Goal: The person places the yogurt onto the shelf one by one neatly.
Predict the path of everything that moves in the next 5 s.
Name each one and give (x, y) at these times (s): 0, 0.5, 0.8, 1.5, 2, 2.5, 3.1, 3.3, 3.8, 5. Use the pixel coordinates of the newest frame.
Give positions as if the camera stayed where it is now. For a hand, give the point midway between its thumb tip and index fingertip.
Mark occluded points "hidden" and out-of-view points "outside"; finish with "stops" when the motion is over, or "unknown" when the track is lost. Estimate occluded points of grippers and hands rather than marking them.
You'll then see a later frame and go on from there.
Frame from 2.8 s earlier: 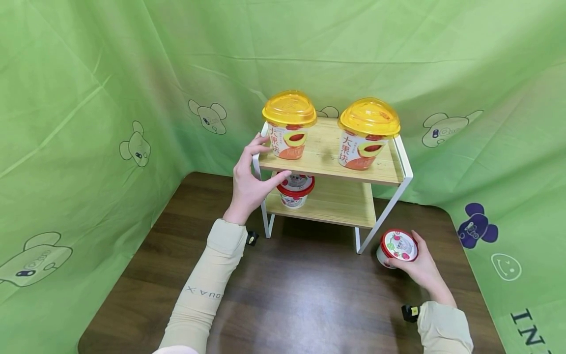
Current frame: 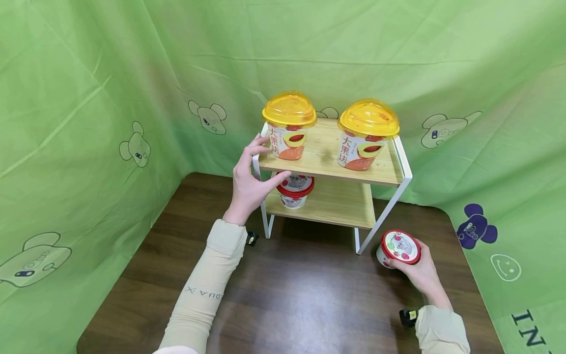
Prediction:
white yogurt cup with red-rimmed lid: (398, 250) (399, 249) (400, 248) (399, 246) (399, 242) (399, 242) (400, 242) (399, 243) (400, 241) (401, 236)
right hand: (410, 251) (412, 250) (412, 249) (411, 247) (410, 244) (411, 243) (413, 241) (411, 241) (413, 239) (418, 235)

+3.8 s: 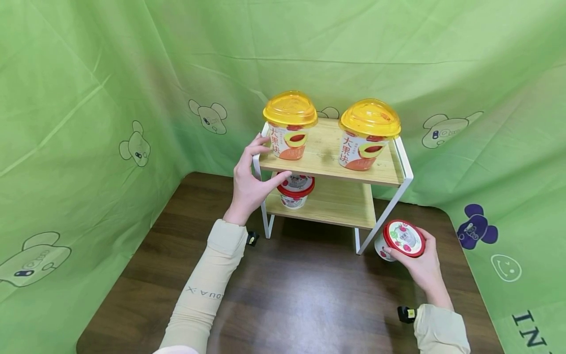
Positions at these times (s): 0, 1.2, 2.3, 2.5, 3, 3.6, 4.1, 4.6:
white yogurt cup with red-rimmed lid: (401, 241) (402, 236) (404, 232) (403, 232) (402, 232) (406, 232) (408, 231) (414, 227)
right hand: (413, 239) (418, 235) (417, 231) (417, 230) (414, 228) (417, 228) (419, 228) (427, 224)

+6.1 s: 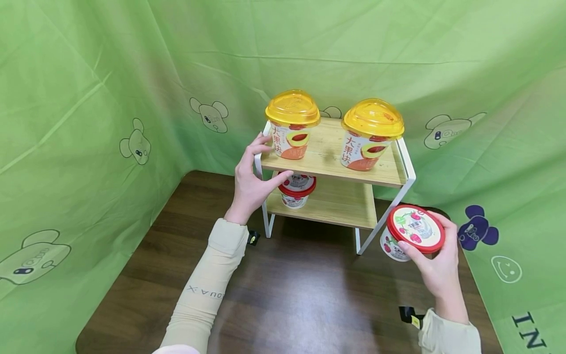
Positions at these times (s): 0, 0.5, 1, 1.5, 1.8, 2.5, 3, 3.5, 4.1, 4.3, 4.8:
white yogurt cup with red-rimmed lid: (412, 233) (410, 234) (400, 233) (393, 233) (387, 231) (369, 229) (359, 228) (355, 223) (349, 217) (348, 213) (347, 205)
right hand: (426, 229) (423, 230) (411, 230) (402, 231) (397, 230) (381, 228) (369, 228) (365, 223) (361, 216) (360, 212) (359, 203)

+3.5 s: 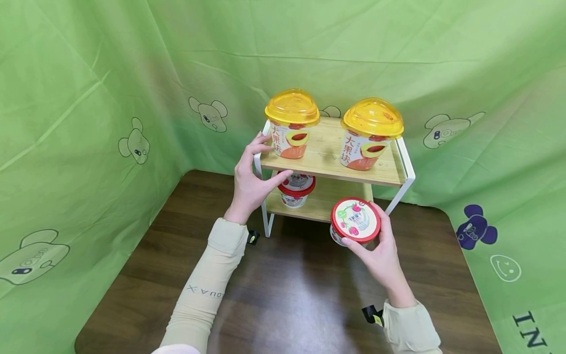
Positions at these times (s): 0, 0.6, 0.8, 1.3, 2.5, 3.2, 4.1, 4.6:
white yogurt cup with red-rimmed lid: (355, 222) (349, 216) (348, 212) (346, 204) (346, 197) stops
right hand: (364, 222) (361, 215) (359, 211) (359, 202) (360, 189) stops

